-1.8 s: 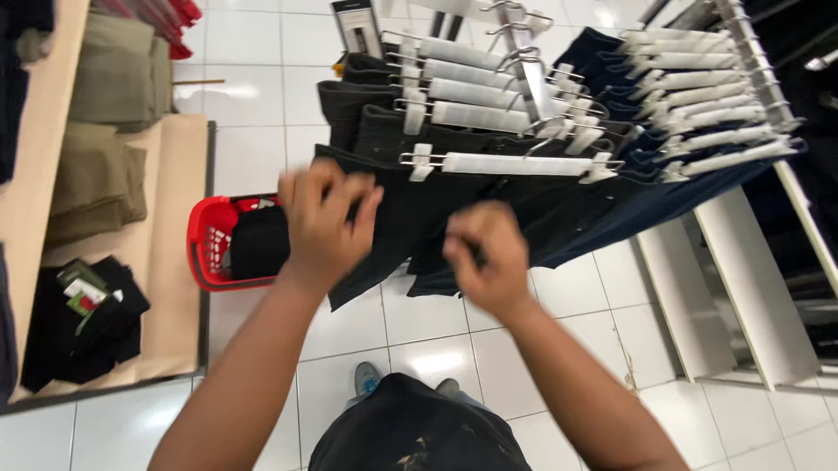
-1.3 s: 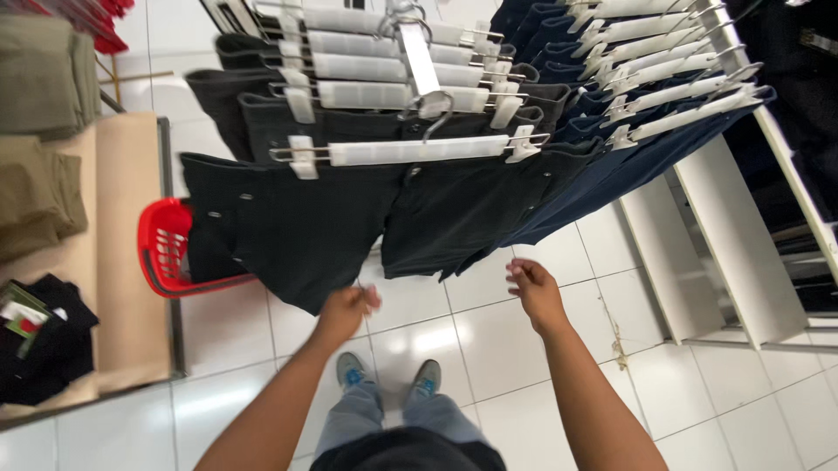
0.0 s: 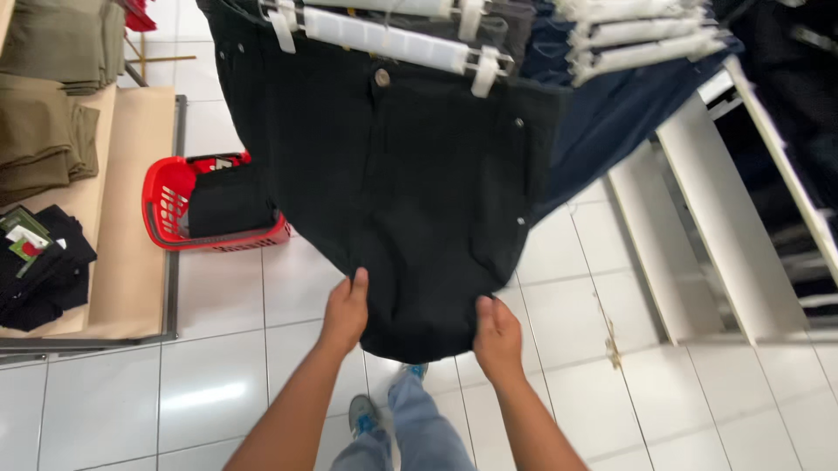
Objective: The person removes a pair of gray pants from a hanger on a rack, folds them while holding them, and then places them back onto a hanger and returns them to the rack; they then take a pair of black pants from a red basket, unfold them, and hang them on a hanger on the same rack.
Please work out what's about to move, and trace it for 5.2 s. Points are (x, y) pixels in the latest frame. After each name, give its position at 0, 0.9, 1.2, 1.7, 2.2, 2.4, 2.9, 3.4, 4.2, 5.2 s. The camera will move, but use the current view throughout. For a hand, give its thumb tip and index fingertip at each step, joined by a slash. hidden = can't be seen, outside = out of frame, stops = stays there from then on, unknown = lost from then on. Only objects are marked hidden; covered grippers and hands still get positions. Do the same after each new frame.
black pants: (399, 183) (455, 273) (452, 245) (510, 269) (482, 231) (482, 235) (556, 251) (545, 226) (534, 218) (534, 216)
left hand: (362, 273)/(368, 291) (367, 382)/(380, 370) (392, 335)/(393, 375) (414, 385)/(426, 306) (405, 306)/(419, 322) (393, 288)/(407, 306) (477, 350)/(499, 282) (495, 281)/(496, 303) (513, 321)/(509, 326) (539, 295)/(528, 309)
right hand: (488, 306)/(480, 327) (557, 394)/(550, 342) (534, 333)/(531, 354) (651, 382)/(628, 308) (602, 283)/(591, 314) (638, 265)/(622, 283) (694, 324)/(657, 263) (674, 260)/(657, 283) (624, 291)/(610, 295) (600, 279)/(587, 293)

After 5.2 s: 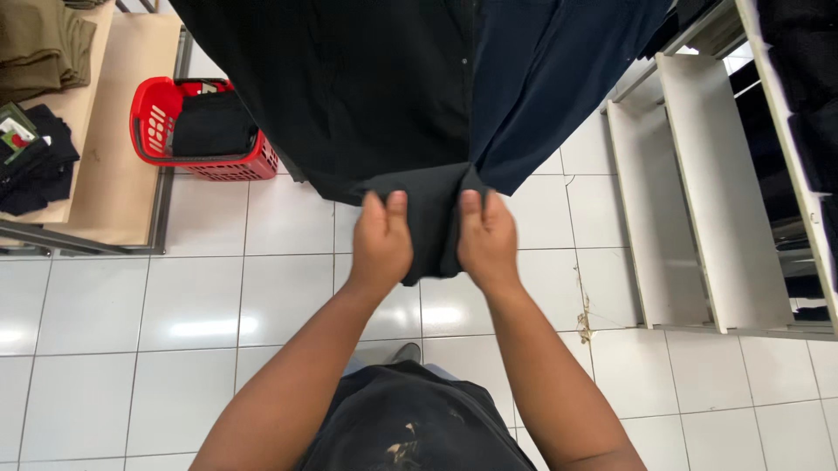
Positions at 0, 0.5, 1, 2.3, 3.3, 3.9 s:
black pants: (373, 105) (369, 105) (343, 59) (312, 95) (170, 90) (179, 78)
left hand: (399, 200)/(395, 217) (354, 244)/(347, 239) (224, 131)/(217, 120) (216, 202)/(226, 210) (67, 193)/(79, 138) (90, 141)/(116, 162)
right hand: (471, 196)/(465, 212) (489, 206)/(484, 221) (354, 166)/(348, 163) (345, 214)/(340, 221) (228, 228)/(276, 165) (265, 189)/(255, 200)

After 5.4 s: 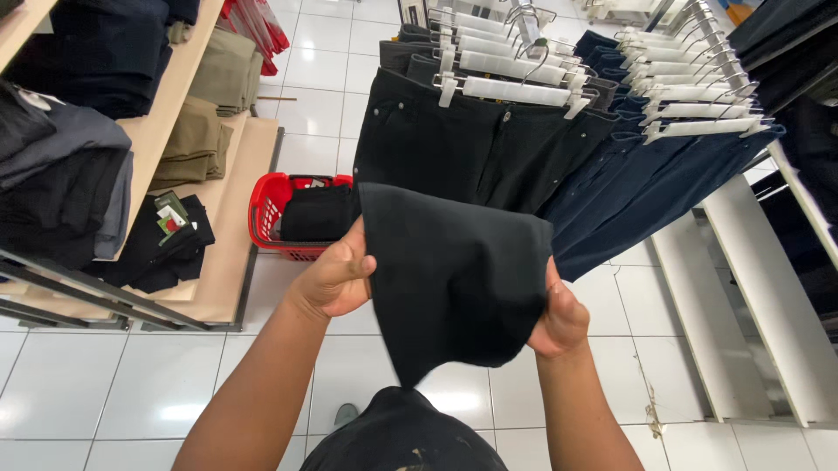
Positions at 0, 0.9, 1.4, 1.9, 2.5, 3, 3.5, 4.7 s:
black pants: (465, 203) (445, 194) (431, 184) (428, 185) (435, 187) (464, 207) (417, 239) (466, 177)
left hand: (380, 269)/(391, 208) (340, 218)/(356, 247) (314, 220)/(359, 205) (375, 248)/(364, 269) (360, 236)/(369, 225) (399, 255)/(405, 257) (384, 311)/(363, 303) (367, 178)/(360, 162)
right hand: (555, 295)/(530, 239) (527, 254)/(518, 271) (531, 280)/(496, 250) (444, 267)/(453, 289) (466, 271)/(470, 252) (546, 269)/(537, 283) (467, 310)/(461, 314) (546, 211)/(552, 204)

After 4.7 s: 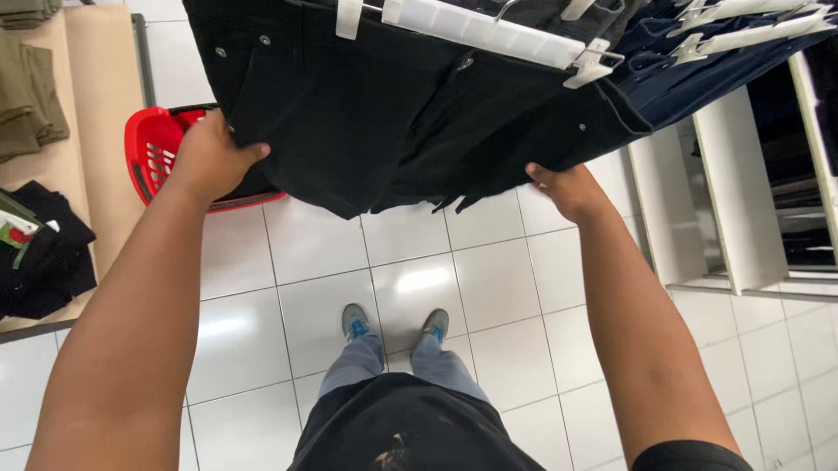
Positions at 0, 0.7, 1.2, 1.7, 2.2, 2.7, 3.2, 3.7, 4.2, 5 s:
black pants: (412, 118) (416, 153) (416, 148) (413, 155) (441, 131) (393, 130) (387, 116) (515, 76) (537, 111) (532, 112)
left hand: (264, 154)/(247, 124) (296, 242)/(273, 218) (345, 282)/(338, 267) (250, 221)/(213, 186) (266, 116)/(217, 49) (339, 58)/(339, 42) (338, 50)/(336, 33) (529, 124)/(516, 130) (613, 58)/(599, 27) (613, 44)/(591, 24)
right hand: (525, 169)/(532, 151) (566, 184)/(564, 154) (552, 202)/(545, 192) (577, 156)/(580, 144) (518, 191)/(507, 196) (369, 57)/outside (371, 47)/outside (625, 68)/(660, 35) (596, 70)/(602, 68) (605, 48)/(605, 42)

